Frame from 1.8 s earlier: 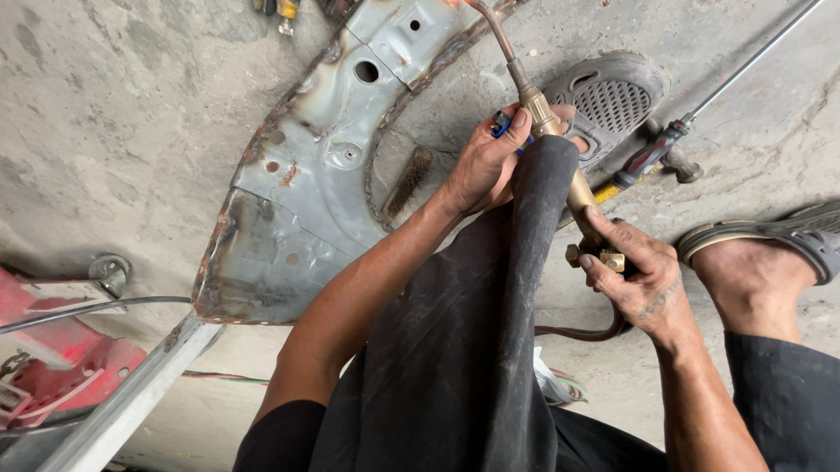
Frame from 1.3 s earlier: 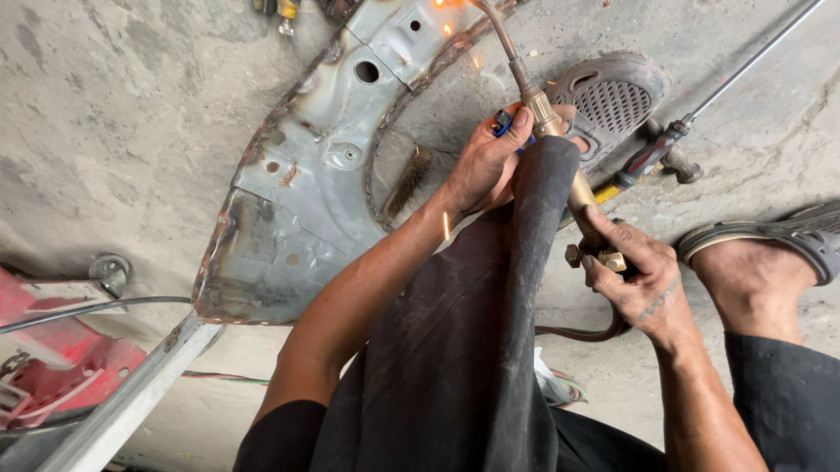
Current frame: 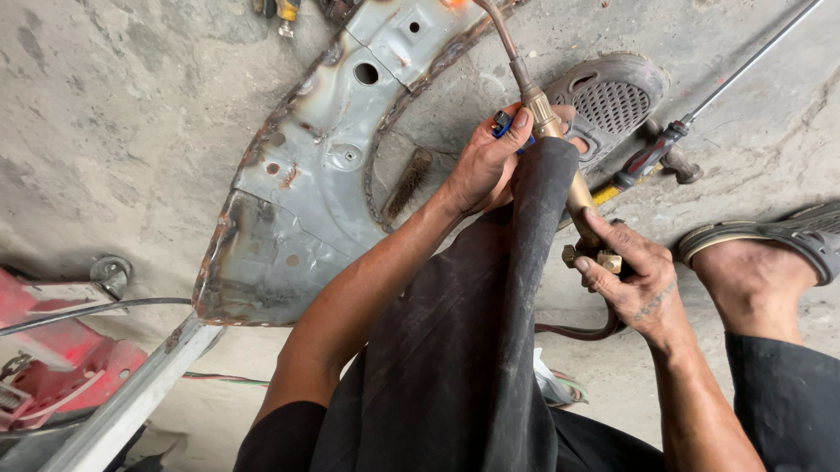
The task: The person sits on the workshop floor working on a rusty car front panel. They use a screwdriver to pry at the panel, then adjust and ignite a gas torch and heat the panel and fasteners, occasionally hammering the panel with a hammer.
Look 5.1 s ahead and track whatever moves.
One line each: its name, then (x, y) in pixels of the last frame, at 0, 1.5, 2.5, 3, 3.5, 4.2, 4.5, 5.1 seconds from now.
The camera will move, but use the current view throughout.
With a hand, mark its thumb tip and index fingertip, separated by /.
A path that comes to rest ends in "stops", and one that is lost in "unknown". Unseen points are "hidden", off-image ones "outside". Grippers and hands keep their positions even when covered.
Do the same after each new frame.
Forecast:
brass gas torch: (549, 128) (548, 127) (547, 127) (550, 128) (549, 129) (533, 169) (514, 173) (491, 176)
blue lighter: (500, 126) (500, 124) (498, 125) (501, 125) (499, 126) (490, 156) (475, 163) (451, 172)
left hand: (524, 112)/(563, 110) (523, 111)/(563, 108) (521, 109)/(562, 109) (524, 112)/(563, 108) (523, 111)/(558, 107) (521, 160)/(547, 147) (507, 159)/(530, 158) (485, 175)/(503, 166)
right hand: (578, 265)/(585, 211) (581, 261)/(586, 209) (581, 260)/(584, 208) (582, 262)/(586, 209) (580, 258)/(585, 208) (579, 284)/(578, 235) (565, 285)/(559, 233) (605, 189)/(642, 175)

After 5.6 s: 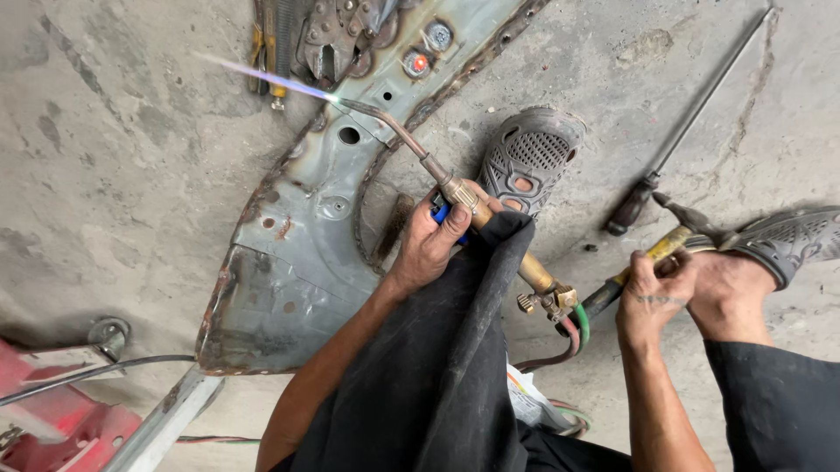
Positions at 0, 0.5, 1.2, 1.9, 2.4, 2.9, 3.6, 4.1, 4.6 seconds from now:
yellow-handled hammer: (656, 253) (549, 107) (536, 89) (524, 80) (546, 105) (504, 93) (504, 88) (528, 104) (496, 87)
right hand: (645, 248)/(664, 240) (559, 172)/(576, 127) (543, 128)/(547, 77) (544, 132)/(549, 82) (543, 130)/(549, 84) (535, 140)/(534, 95) (534, 136)/(535, 93) (528, 136)/(534, 92) (524, 141)/(525, 100)

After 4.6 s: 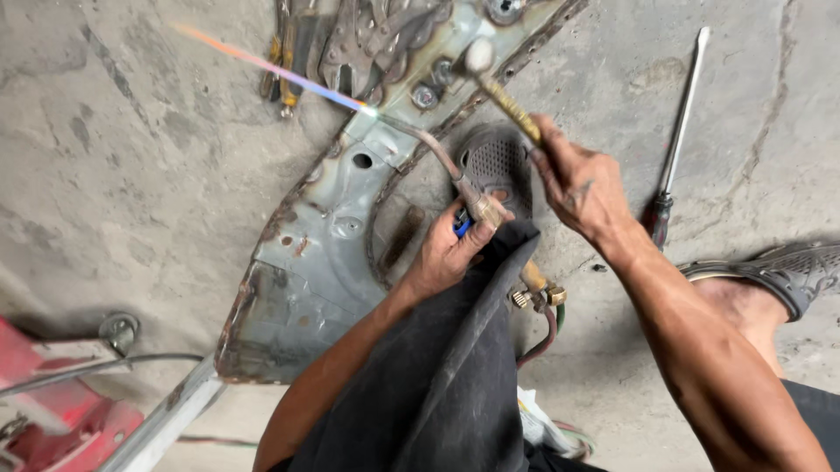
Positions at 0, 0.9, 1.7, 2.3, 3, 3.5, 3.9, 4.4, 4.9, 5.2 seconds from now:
brass gas torch: (495, 220) (493, 218) (558, 216) (542, 194) stops
blue lighter: (463, 224) (462, 223) (521, 203) (502, 183) stops
yellow-handled hammer: (509, 106) (516, 111) (624, 151) stops
left hand: (491, 227)/(501, 209) (489, 226)/(498, 202) (549, 202)/(569, 222) (523, 177)/(531, 191) stops
right hand: (535, 159)/(538, 119) (545, 158)/(550, 120) (593, 338)/(597, 280) (593, 308)/(592, 264) stops

